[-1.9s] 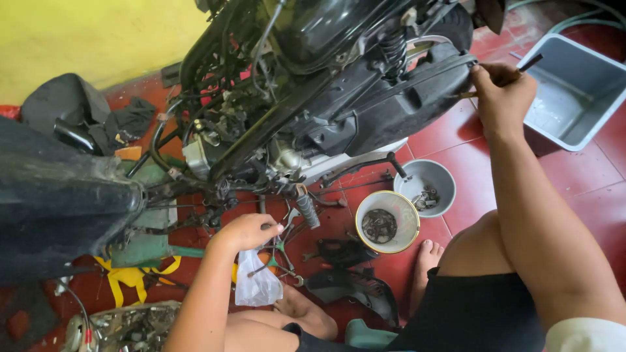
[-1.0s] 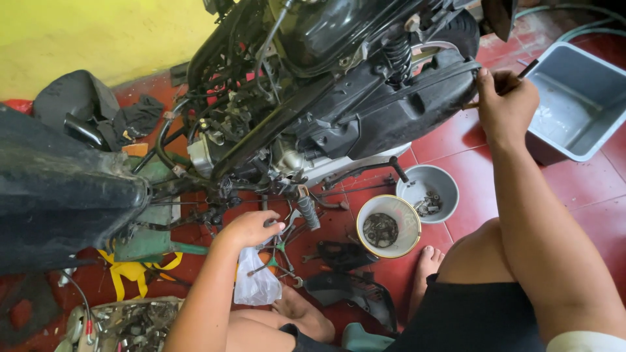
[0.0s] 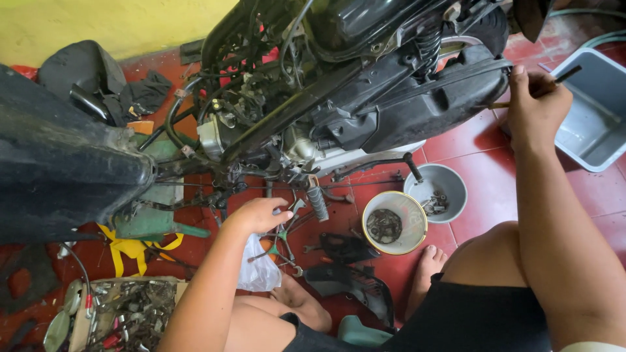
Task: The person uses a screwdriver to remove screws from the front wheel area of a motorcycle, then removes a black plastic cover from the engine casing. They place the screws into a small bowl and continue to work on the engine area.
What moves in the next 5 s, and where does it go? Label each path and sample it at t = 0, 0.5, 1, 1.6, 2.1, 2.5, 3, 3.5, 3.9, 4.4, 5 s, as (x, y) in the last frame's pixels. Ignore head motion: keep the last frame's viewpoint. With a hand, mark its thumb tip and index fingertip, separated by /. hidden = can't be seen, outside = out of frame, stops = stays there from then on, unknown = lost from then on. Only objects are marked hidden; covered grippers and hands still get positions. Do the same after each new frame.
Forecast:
Y-shaped three-way socket wrench: (536, 93) (534, 93) (532, 90) (536, 93) (529, 98) (520, 137) (430, 184) (442, 184) (501, 157) (569, 79) (504, 123)
left hand: (290, 213)/(286, 202) (293, 214)/(286, 202) (292, 215)/(285, 203) (293, 216)/(286, 208) (293, 217)/(286, 208) (290, 216)/(283, 209) (288, 215)/(282, 216) (295, 211)/(283, 214) (329, 231)/(296, 231) (330, 227)/(295, 231) (506, 103)/(517, 56)
right hand: (520, 66)/(515, 81) (507, 72)/(509, 76) (509, 73)/(512, 77) (508, 74)/(510, 75) (512, 78)/(509, 83) (499, 134)/(493, 135) (424, 182)/(427, 189) (434, 176)/(430, 187) (489, 167)/(483, 154) (555, 78)/(550, 83) (506, 108)/(498, 103)

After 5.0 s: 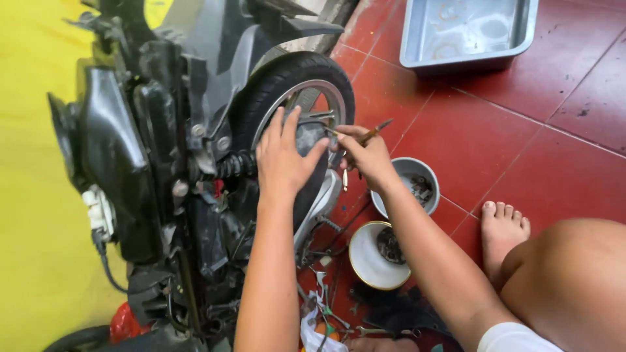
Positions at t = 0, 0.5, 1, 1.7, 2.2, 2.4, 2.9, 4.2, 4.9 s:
left hand: (327, 143)/(298, 108) (320, 140)/(300, 115) (317, 137)/(300, 116) (316, 135)/(300, 116) (315, 136)/(300, 117) (314, 136)/(299, 116) (313, 135)/(299, 116) (336, 161)/(339, 163) (340, 155)/(352, 137)
right hand: (340, 137)/(339, 129) (344, 134)/(341, 128) (333, 145)/(333, 135) (337, 139)/(336, 138) (333, 134)/(335, 134) (333, 125)/(335, 153) (332, 140)/(346, 147) (348, 145)/(365, 177) (357, 155)/(353, 150)

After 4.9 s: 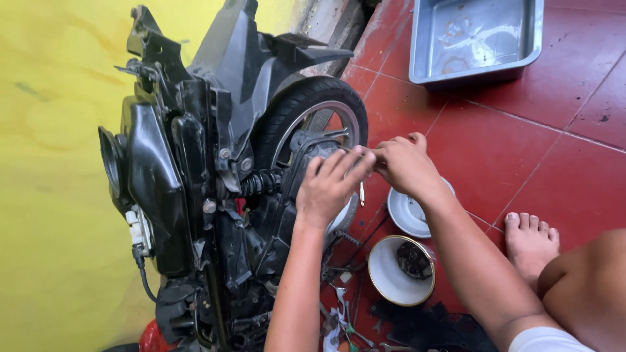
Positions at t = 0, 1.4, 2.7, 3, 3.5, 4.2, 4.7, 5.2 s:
Y-shaped three-way socket wrench: (373, 152) (372, 157) (378, 150) (379, 157) (379, 157) (375, 164) (375, 159) (378, 165)
left hand: (361, 173)/(371, 155) (360, 164)/(350, 149) (345, 159)/(342, 142) (345, 158)/(339, 138) (346, 160)/(341, 140) (358, 167)/(364, 151) (358, 157)/(359, 148) (357, 157)/(360, 150)
right hand: (377, 171)/(373, 167) (367, 165)/(360, 145) (377, 154)/(380, 149) (376, 162)/(370, 149) (375, 164)/(371, 151) (355, 191)/(378, 153) (370, 164)/(374, 156) (373, 166)/(372, 157)

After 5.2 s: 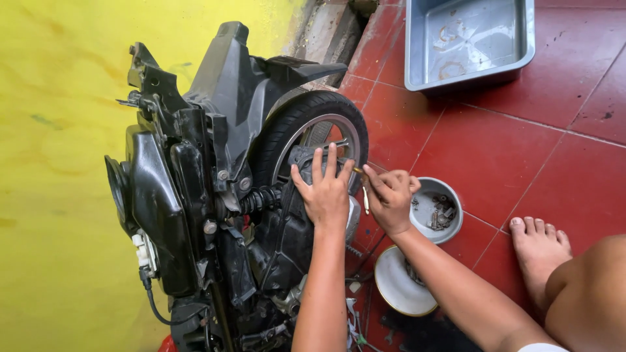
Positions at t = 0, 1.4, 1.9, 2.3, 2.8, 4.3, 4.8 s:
right hand: (365, 177)/(363, 169) (355, 173)/(357, 173) (358, 171)/(357, 160) (365, 177)/(358, 160) (356, 171)/(355, 157) (359, 176)/(361, 160) (368, 173)/(367, 175)

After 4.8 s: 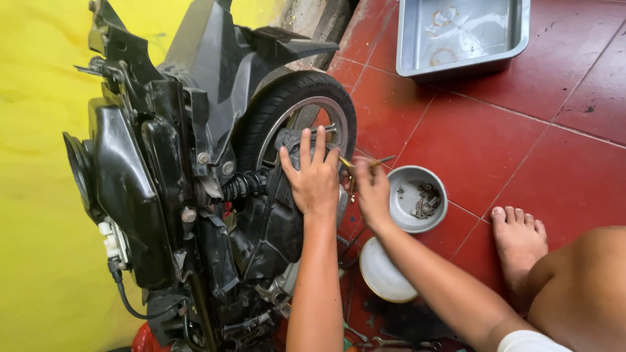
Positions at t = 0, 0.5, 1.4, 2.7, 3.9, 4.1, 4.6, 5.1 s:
Y-shaped three-way socket wrench: (354, 169) (353, 164) (359, 155) (361, 159) (361, 160) (363, 158) (360, 161) (362, 155)
left hand: (339, 154)/(338, 151) (336, 154)/(337, 146) (325, 160)/(324, 140) (341, 150)/(341, 146) (339, 146)/(337, 147) (341, 154)/(346, 140) (343, 148)/(340, 147) (341, 152)/(343, 145)
right hand: (359, 161)/(357, 162) (342, 166)/(338, 152) (351, 150)/(350, 147) (366, 185)/(361, 154) (351, 161)/(350, 160) (354, 161)/(353, 155) (387, 160)/(373, 166) (352, 156)/(352, 138)

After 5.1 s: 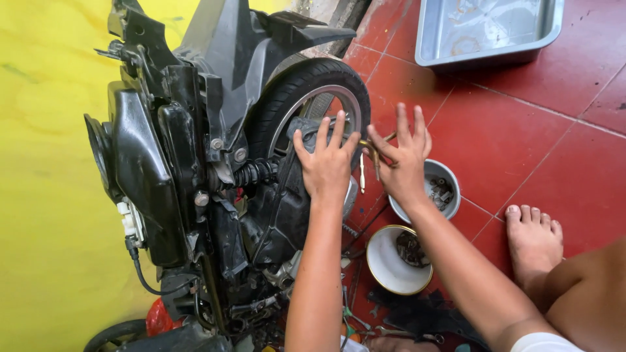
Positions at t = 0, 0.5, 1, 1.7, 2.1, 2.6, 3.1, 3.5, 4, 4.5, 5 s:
left hand: (354, 142)/(357, 135) (352, 139)/(352, 140) (350, 145)/(361, 128) (356, 143)/(353, 136) (353, 145)/(358, 134) (352, 146)/(350, 139) (348, 148)/(355, 134) (355, 144)/(350, 137) (349, 152)/(334, 117) (323, 143)/(318, 123) (303, 147)/(307, 135)
right hand: (365, 148)/(366, 129) (388, 132)/(376, 145) (371, 151)/(373, 152) (397, 130)/(401, 123) (365, 158)/(355, 140) (372, 161)/(396, 114) (372, 153)/(362, 136) (380, 136)/(365, 133) (355, 150)/(355, 136) (360, 138)/(368, 159) (343, 137)/(347, 150)

